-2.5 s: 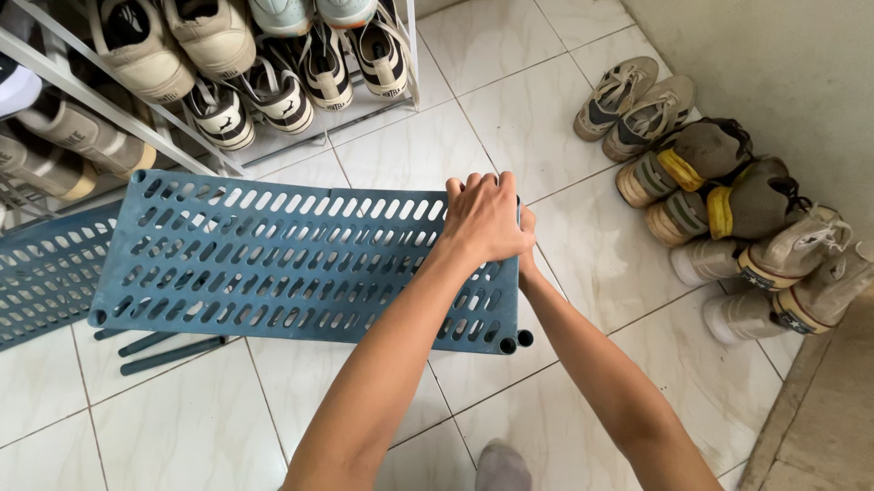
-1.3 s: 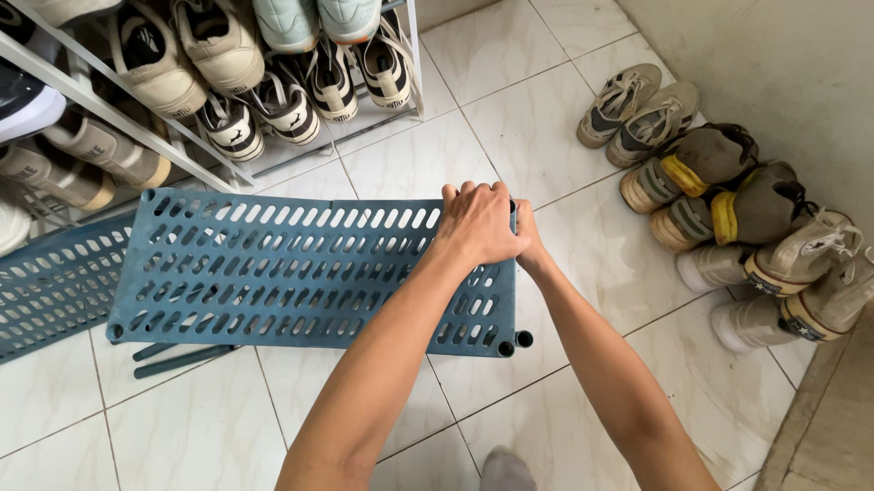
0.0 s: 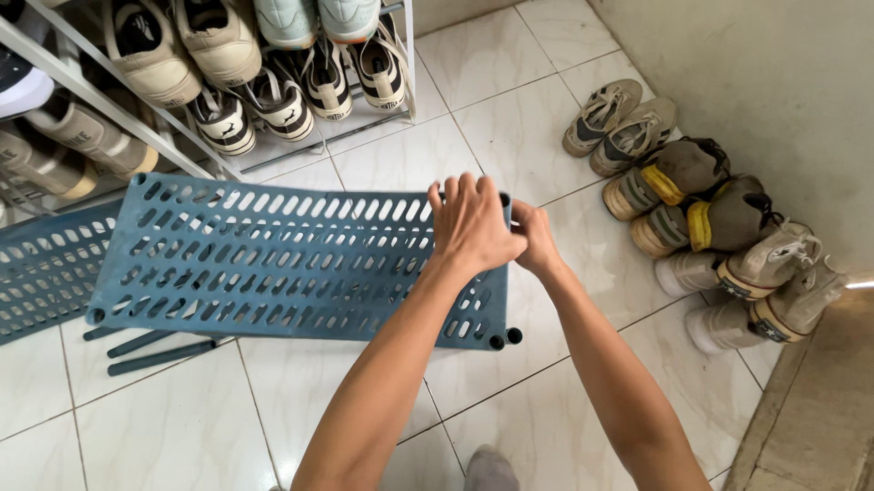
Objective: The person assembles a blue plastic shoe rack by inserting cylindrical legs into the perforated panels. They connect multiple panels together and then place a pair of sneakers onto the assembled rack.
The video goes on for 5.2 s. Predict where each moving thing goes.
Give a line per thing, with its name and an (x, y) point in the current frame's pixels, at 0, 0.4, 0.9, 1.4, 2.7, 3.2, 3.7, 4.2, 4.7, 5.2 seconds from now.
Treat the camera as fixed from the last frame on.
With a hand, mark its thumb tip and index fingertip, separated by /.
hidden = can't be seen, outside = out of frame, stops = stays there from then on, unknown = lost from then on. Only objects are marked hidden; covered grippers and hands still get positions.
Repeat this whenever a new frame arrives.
blue perforated shelf panel: (303, 262) (321, 263) (312, 265) (304, 258) (334, 260) (421, 246) (433, 265) (440, 259) (421, 265) (414, 261)
left hand: (516, 238)/(487, 196) (522, 224)/(489, 175) (513, 230)/(487, 193) (485, 242)/(470, 195) (184, 274)/(132, 250) (267, 288)/(235, 263) (294, 302)/(273, 284) (287, 277)/(273, 246) (323, 269)/(298, 251) (331, 251)/(318, 267)
right hand: (495, 225)/(493, 212) (512, 219)/(503, 201) (513, 220)/(503, 197) (500, 211)/(505, 179) (330, 325)/(264, 292) (431, 307)/(372, 284) (376, 305)/(346, 270) (273, 277)/(284, 225) (272, 282)/(301, 237) (267, 274)/(298, 235)

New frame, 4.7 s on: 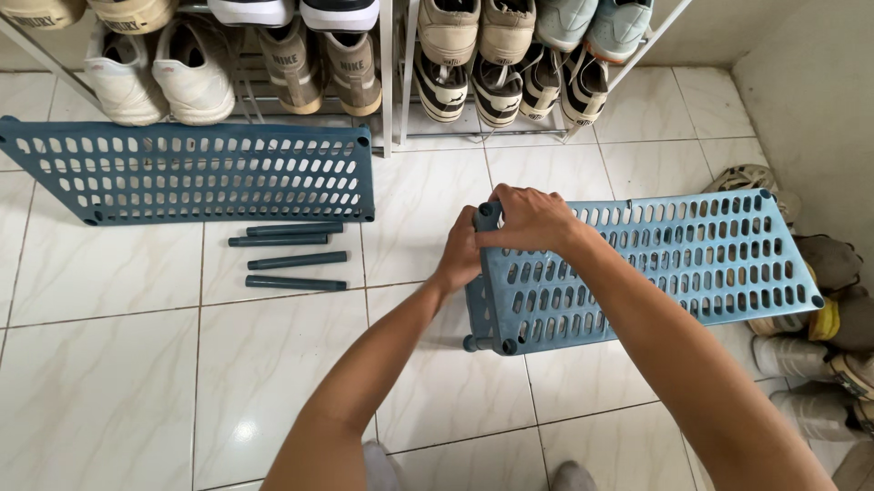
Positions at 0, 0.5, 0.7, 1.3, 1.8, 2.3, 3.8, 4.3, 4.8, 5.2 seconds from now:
blue perforated shelf panel: (642, 269) (651, 265) (654, 263) (670, 256) (593, 277) (599, 265) (364, 210) (256, 223) (246, 218) (241, 218)
left hand: (505, 246)/(486, 223) (504, 232)/(487, 243) (499, 230)/(485, 240) (503, 257)/(499, 262) (500, 273)/(480, 255) (517, 244)/(499, 233) (327, 215)/(332, 195) (218, 214)/(226, 201) (200, 213)/(209, 198) (201, 210)/(209, 195)
right hand: (485, 245)/(503, 212) (491, 237)/(512, 210) (497, 235)/(520, 195) (492, 225)/(503, 186) (580, 276)/(587, 225) (624, 342)/(612, 261) (415, 194)/(382, 178) (383, 192)/(371, 177) (354, 194)/(341, 179) (353, 203)/(339, 184)

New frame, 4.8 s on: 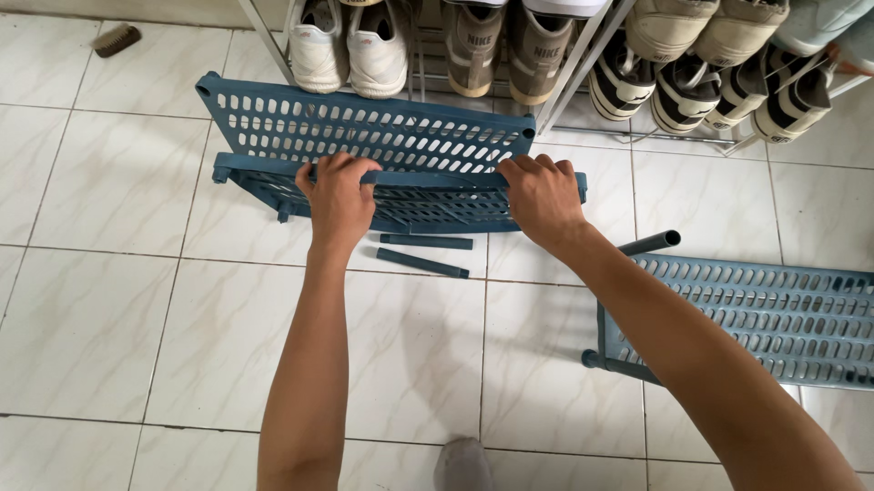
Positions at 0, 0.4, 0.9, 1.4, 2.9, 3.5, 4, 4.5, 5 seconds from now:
blue perforated shelf panel: (399, 196) (395, 196) (394, 188) (394, 176) (386, 175) stops
blue cylindrical leg: (631, 370) (631, 370) (631, 370) (631, 370) (631, 370) (615, 322) (655, 298) (659, 287) (660, 291)
left hand: (368, 188)/(379, 175) (368, 185)/(379, 172) (418, 192)/(393, 154) (452, 203)/(419, 168) (623, 304)/(628, 296) (604, 336)/(616, 321) (651, 308)/(666, 284) (654, 299)/(657, 284) (655, 300)/(652, 288)
right hand: (514, 189)/(505, 173) (508, 198)/(498, 177) (499, 165)/(489, 150) (491, 146)/(484, 131) (674, 377)/(661, 317) (658, 339)/(643, 308) (654, 320)/(649, 280) (629, 313)/(631, 280) (623, 313)/(629, 287)

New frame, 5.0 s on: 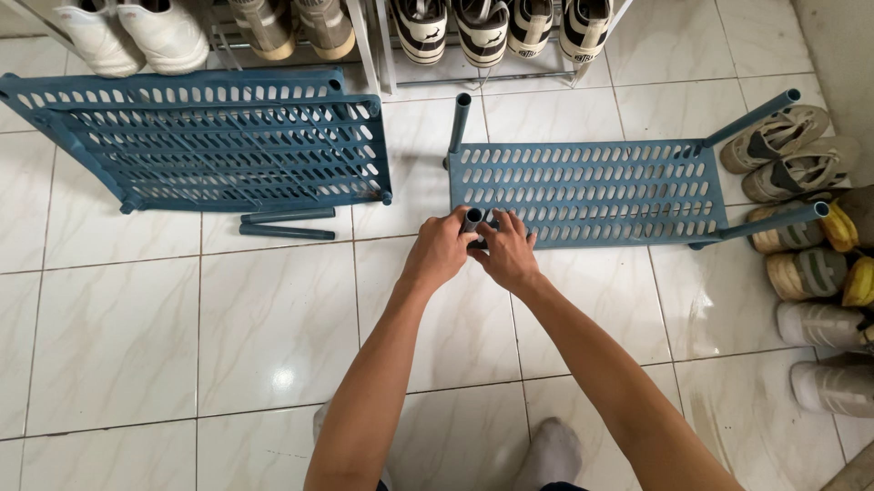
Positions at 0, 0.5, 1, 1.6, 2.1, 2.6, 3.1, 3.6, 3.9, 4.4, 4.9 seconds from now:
blue cylindrical leg: (471, 221) (471, 218) (472, 225) (471, 224) (442, 211) (412, 195) (343, 218) (288, 258) (282, 251) (277, 250) (286, 242)
left hand: (473, 232)/(470, 220) (477, 230)/(467, 214) (474, 236)/(468, 222) (472, 241)/(464, 223) (463, 215)/(442, 213) (422, 183)/(415, 198) (335, 233)/(327, 212) (285, 266)/(289, 251) (277, 259)/(283, 245) (283, 257)/(284, 248) (389, 246)/(392, 238)
right hand: (469, 254)/(473, 228) (475, 255)/(473, 223) (468, 250)/(470, 228) (469, 253)/(470, 224) (465, 250)/(469, 219) (422, 231)/(424, 203) (345, 225)/(358, 177) (316, 265)/(312, 253) (315, 256)/(317, 245) (336, 246)/(334, 238) (453, 225)/(450, 220)

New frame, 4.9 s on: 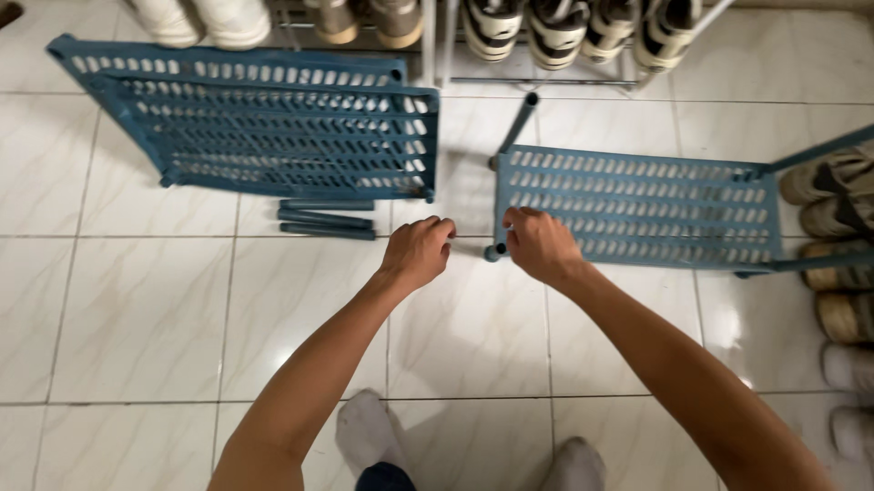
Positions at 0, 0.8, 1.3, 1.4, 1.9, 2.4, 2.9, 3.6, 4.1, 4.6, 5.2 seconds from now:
blue perforated shelf panel with feet: (636, 209) (634, 203) (593, 209) (582, 212) (574, 217) (569, 229) stops
blue cylindrical leg: (826, 263) (826, 263) (826, 263) (826, 263) (826, 263) (784, 285) (798, 286) (791, 287) (784, 286) (800, 288) (696, 263)
left hand: (444, 247)/(448, 238) (545, 264)/(556, 245) (528, 266)/(520, 235) (523, 262)/(507, 233) (513, 257)/(504, 232) (636, 294)/(648, 264) (659, 298)/(666, 255) (655, 296)/(666, 258) (654, 295)/(667, 256) (655, 297)/(668, 258) (662, 258)/(695, 219)
right hand: (514, 231)/(510, 225) (657, 267)/(651, 238) (608, 274)/(604, 247) (595, 278)/(589, 252) (619, 273)/(619, 243) (716, 276)/(723, 273) (732, 257)/(718, 282) (733, 258)/(723, 289) (715, 264)/(721, 282) (721, 272)/(733, 292) (660, 268)/(664, 254)

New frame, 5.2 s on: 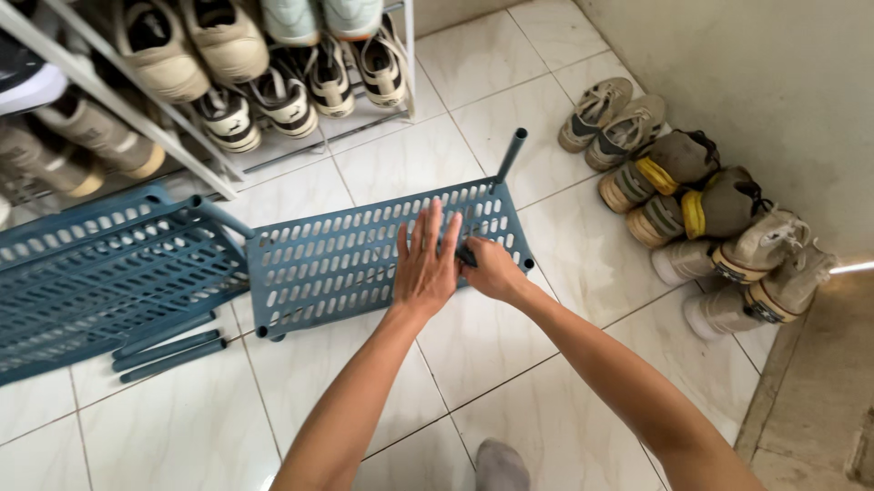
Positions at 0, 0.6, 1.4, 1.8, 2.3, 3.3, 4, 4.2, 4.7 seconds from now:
blue perforated shelf panel with feet: (382, 258) (382, 258) (382, 258) (382, 258) (382, 258) (391, 266) (423, 266) stops
blue cylindrical leg: (467, 255) (285, 283) (141, 396) (146, 414) (149, 402) (170, 376) stops
left hand: (456, 258)/(454, 217) (260, 287)/(266, 260) (164, 409)/(140, 404) (150, 425)/(146, 408) (154, 420)/(140, 402) (281, 328)/(256, 303) (276, 286)/(254, 260) (279, 270)/(256, 238) (271, 267)/(264, 250)
right hand: (463, 266)/(463, 251) (330, 285)/(333, 265) (168, 387)/(158, 362) (196, 406)/(187, 389) (198, 389)/(194, 374) (314, 330)/(302, 304) (319, 306)/(315, 279) (292, 298)/(288, 265) (294, 306)/(290, 269)

